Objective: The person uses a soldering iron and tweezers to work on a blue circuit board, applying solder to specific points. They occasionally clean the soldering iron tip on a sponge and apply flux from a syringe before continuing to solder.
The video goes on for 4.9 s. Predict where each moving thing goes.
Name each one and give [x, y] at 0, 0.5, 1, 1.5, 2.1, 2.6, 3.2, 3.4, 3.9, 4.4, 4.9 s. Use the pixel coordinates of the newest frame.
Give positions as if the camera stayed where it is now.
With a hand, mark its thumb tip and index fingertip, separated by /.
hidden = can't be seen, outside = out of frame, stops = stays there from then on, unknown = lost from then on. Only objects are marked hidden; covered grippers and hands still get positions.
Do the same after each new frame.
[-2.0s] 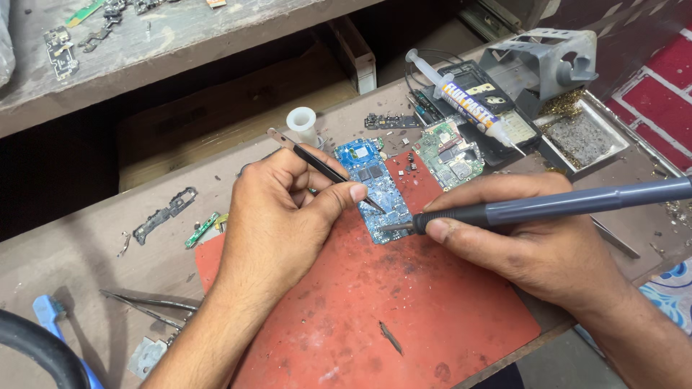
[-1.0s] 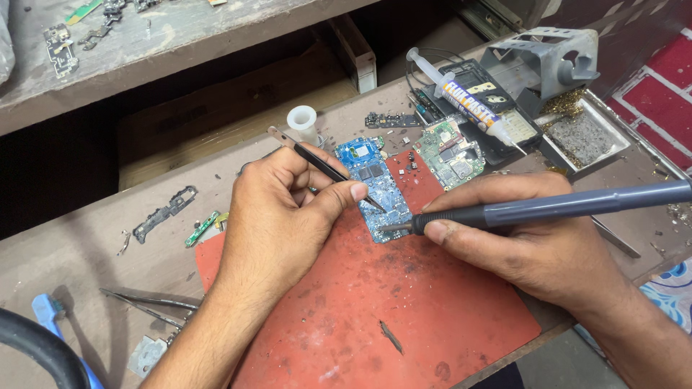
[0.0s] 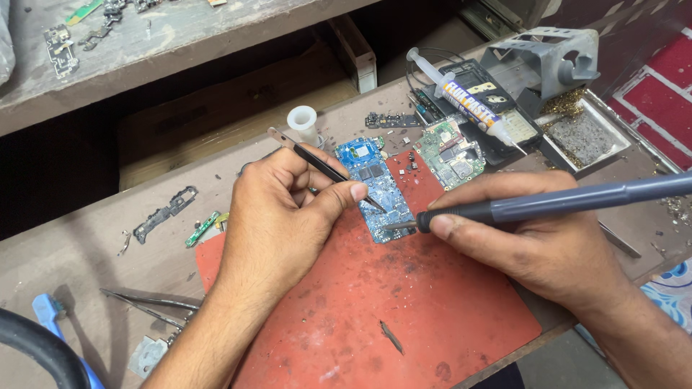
black tweezers with silver end: [325, 169] [326, 168] [325, 168] [325, 168] [324, 169] [324, 169] [325, 168] [325, 168] [325, 168] [316, 156] [331, 176]
left hand: [357, 191]/[345, 187] [357, 192]/[344, 186] [358, 191]/[346, 188] [358, 190]/[346, 187] [358, 190]/[345, 184] [357, 190]/[344, 184] [359, 189]/[344, 186] [358, 190]/[345, 184] [358, 189]/[343, 186] [348, 184]/[339, 177] [356, 209]/[350, 195]
right hand: [442, 227]/[434, 210] [438, 226]/[431, 212] [438, 229]/[431, 214] [439, 230]/[431, 213] [442, 226]/[435, 211] [442, 225]/[435, 211] [443, 226]/[434, 210] [443, 226]/[435, 211] [445, 222]/[437, 209] [451, 213]/[444, 208] [450, 214]/[443, 209]

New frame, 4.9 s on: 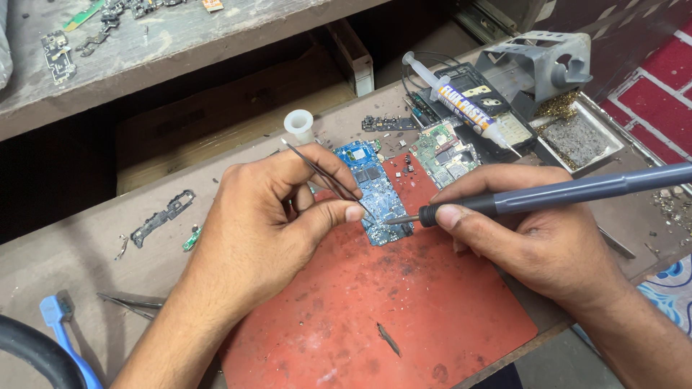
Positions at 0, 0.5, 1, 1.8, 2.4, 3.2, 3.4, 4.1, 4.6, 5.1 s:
black tweezers with silver end: [328, 178] [325, 175] [334, 177] [308, 154] [297, 143] [268, 129] [293, 146] [323, 170] [324, 165] [328, 165]
left hand: [353, 211]/[347, 197] [351, 207]/[345, 192] [360, 205]/[355, 194] [343, 177]/[321, 185] [336, 160]/[317, 164] [318, 148]/[302, 141] [336, 176]/[327, 172] [353, 196]/[328, 205] [354, 194]/[338, 198] [359, 191]/[348, 187]

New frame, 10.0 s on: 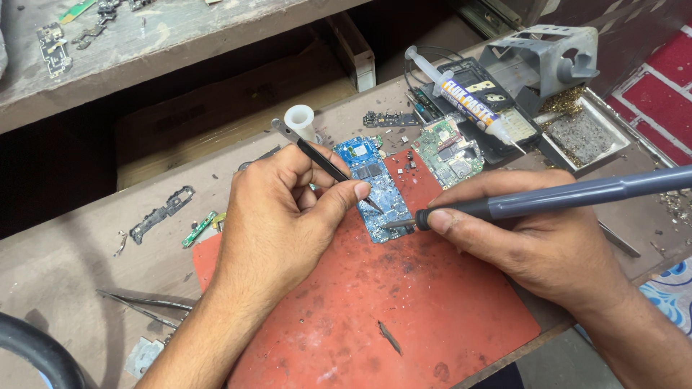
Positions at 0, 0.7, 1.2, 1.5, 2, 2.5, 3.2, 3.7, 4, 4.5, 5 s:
right hand: [439, 218]/[433, 207] [447, 235]/[436, 213] [452, 239]/[436, 218] [441, 234]/[428, 213] [452, 238]/[438, 214] [443, 233]/[432, 209] [448, 237]/[434, 213] [444, 233]/[430, 209] [452, 234]/[437, 211] [443, 230]/[432, 208] [446, 235]/[432, 212]

